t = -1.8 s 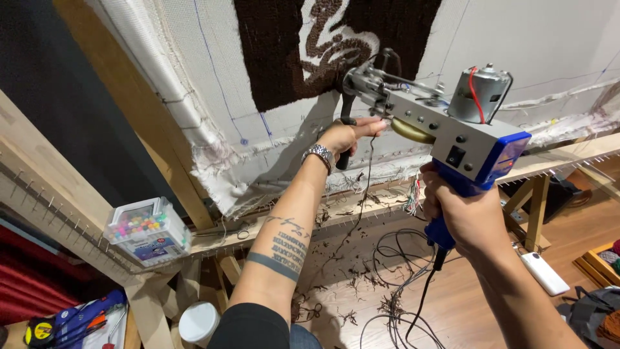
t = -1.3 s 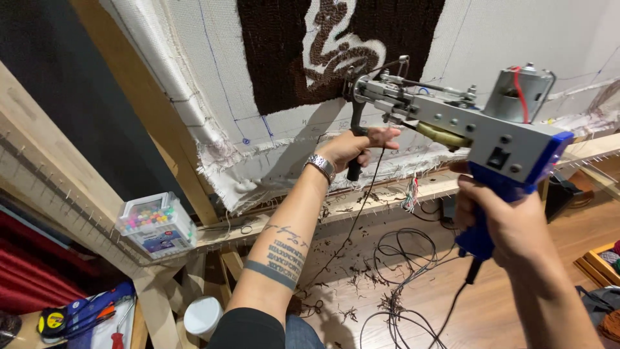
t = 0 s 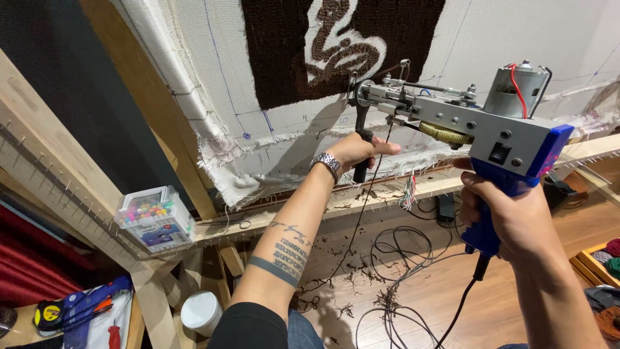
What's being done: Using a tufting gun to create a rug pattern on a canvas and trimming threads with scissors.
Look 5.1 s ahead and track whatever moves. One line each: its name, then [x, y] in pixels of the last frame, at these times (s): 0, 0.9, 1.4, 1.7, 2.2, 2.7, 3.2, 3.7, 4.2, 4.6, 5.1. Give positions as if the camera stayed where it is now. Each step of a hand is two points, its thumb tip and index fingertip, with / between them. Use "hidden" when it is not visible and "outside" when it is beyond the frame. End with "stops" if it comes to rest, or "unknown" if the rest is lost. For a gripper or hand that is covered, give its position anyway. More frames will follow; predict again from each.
blue and silver tufting gun: [475, 132] [431, 126] [439, 125] [475, 128] [514, 137] [478, 132] [433, 130] [427, 129] [448, 130] [499, 140] [488, 136]
left hand: [400, 150]/[375, 149] [379, 122]/[376, 120] [381, 118]/[386, 120] [390, 128]/[394, 131] [411, 142]/[412, 148] [399, 146]/[396, 154] [382, 128]/[384, 125] [377, 117]/[378, 118] [384, 122]/[389, 121] [407, 136]/[409, 142] [400, 132]/[408, 136]
right hand: [464, 177]/[456, 165] [409, 165]/[409, 168] [420, 162]/[419, 152] [461, 175]/[469, 176] [501, 191]/[496, 182] [466, 179]/[460, 167] [417, 169]/[420, 163] [406, 165]/[413, 161] [431, 168]/[431, 154] [487, 191]/[476, 168] [481, 184]/[470, 167]

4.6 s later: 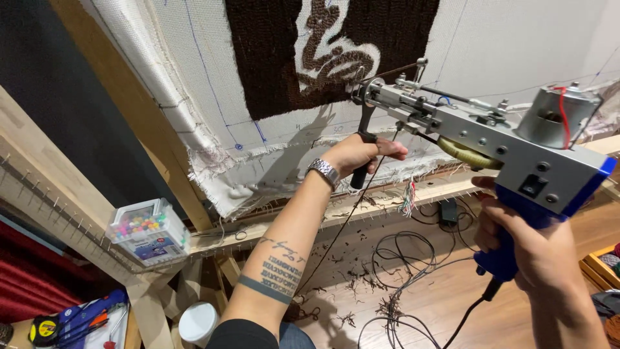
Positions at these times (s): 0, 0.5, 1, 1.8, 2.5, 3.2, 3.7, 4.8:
blue and silver tufting gun: [499, 152] [487, 148] [473, 142] [478, 143] [469, 143] [425, 138] [426, 135] [524, 153]
left hand: [402, 147]/[404, 153] [394, 144]/[403, 146] [388, 157]/[391, 159] [382, 160]/[389, 163] [389, 147]/[388, 155] [369, 127]/[372, 132] [367, 122]/[371, 124] [408, 151]/[407, 161]
right hand: [487, 208]/[475, 183] [480, 201]/[469, 182] [462, 190]/[455, 174] [467, 195]/[457, 178] [456, 189]/[449, 176] [407, 179]/[410, 177] [404, 176]/[406, 173] [504, 209]/[492, 199]

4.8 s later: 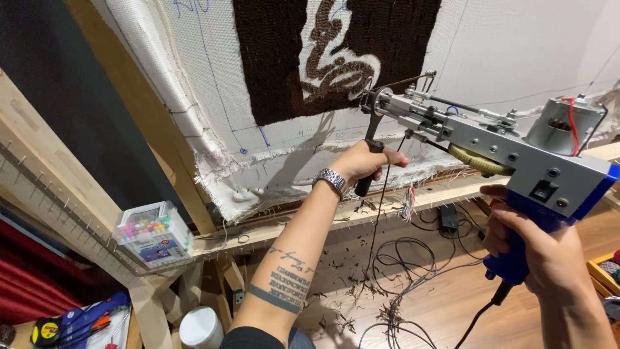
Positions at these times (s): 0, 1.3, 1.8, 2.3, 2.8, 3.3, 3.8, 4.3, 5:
blue and silver tufting gun: [513, 157] [317, 157] [318, 168] [371, 194] [430, 240] [404, 227] [315, 190] [342, 197] [409, 210]
small brown yarn ball: [290, 306] [290, 306] [290, 306] [290, 306] [290, 306] [290, 306] [381, 307] [389, 287] [403, 253]
left hand: [405, 155]/[404, 165] [259, 207]/[266, 207] [253, 219]/[259, 225] [299, 212]/[304, 218] [357, 230]/[351, 239] [324, 223]/[322, 238] [257, 213]/[257, 224] [285, 217]/[283, 220] [320, 221]/[321, 218]
right hand: [495, 210]/[484, 201] [325, 125]/[323, 96] [357, 122]/[348, 92] [394, 207]/[392, 176] [375, 292]/[374, 249] [398, 314]/[410, 314] [586, 305]/[593, 307] unknown

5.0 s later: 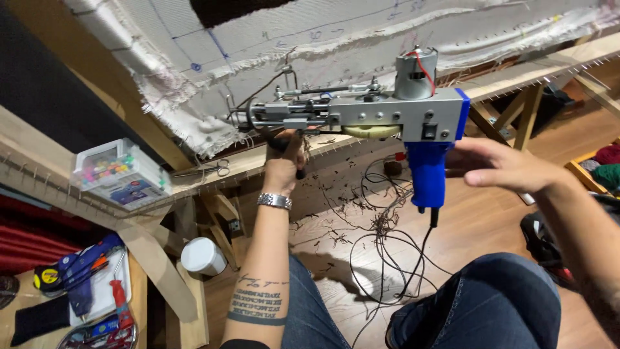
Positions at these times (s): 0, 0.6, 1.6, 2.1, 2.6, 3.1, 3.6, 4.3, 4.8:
blue and silver tufting gun: [397, 116] [405, 107] [417, 120] [415, 132] [431, 146] [491, 74] [482, 33] [466, 33] [463, 30]
left hand: [297, 139]/[299, 136] [316, 137]/[318, 133] [336, 152]/[336, 147] [323, 158]/[331, 138] [341, 140]/[333, 137] [352, 72]/[359, 86] [340, 49]/[352, 52] stops
right hand: [464, 178]/[432, 149] [409, 134]/[414, 139] [422, 138]/[423, 143] [409, 169]/[413, 162] [417, 182]/[422, 190] [468, 135]/[473, 130] [457, 96]/[457, 91] [442, 92]/[447, 88] [439, 88]/[449, 86]

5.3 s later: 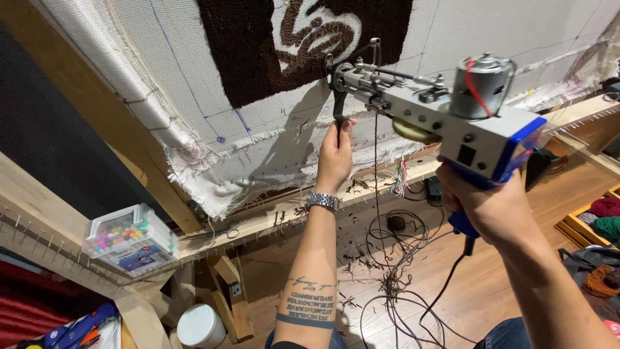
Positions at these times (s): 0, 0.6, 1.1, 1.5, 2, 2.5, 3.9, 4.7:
blue and silver tufting gun: [448, 126] [473, 126] [442, 121] [428, 118] [419, 115] [448, 113] [555, 125] [507, 125]
left hand: [346, 125]/[356, 123] [354, 132]/[362, 128] [344, 126]/[354, 124] [332, 125]/[339, 124] [330, 119]/[338, 118] [347, 125]/[355, 119] [426, 130]/[420, 132] [394, 153]/[391, 159]
right hand: [440, 169]/[450, 165] [461, 173]/[464, 169] [435, 168]/[448, 165] [413, 165]/[413, 157] [401, 160]/[409, 161] [436, 163]/[435, 152] [542, 183]/[529, 169] [508, 185]/[494, 173]

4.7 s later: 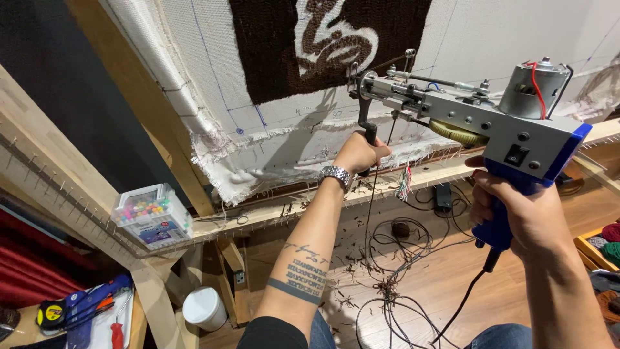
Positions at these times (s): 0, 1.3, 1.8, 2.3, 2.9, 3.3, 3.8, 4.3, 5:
blue and silver tufting gun: [487, 128] [467, 122] [435, 119] [417, 115] [431, 111] [477, 122] [499, 125] [477, 122] [457, 117]
left hand: [392, 150]/[389, 155] [394, 136]/[391, 137] [383, 125]/[381, 122] [369, 120]/[371, 120] [357, 130]/[361, 130] [395, 127]/[402, 127] [408, 136]/[410, 135] [400, 135]/[404, 137] [395, 127]/[397, 127]
right hand: [478, 176]/[470, 167] [456, 166]/[452, 159] [422, 162]/[423, 154] [397, 154]/[402, 152] [412, 150]/[409, 146] [464, 174]/[456, 160] [486, 179]/[474, 162] [467, 170]/[459, 159] [445, 164]/[444, 155]

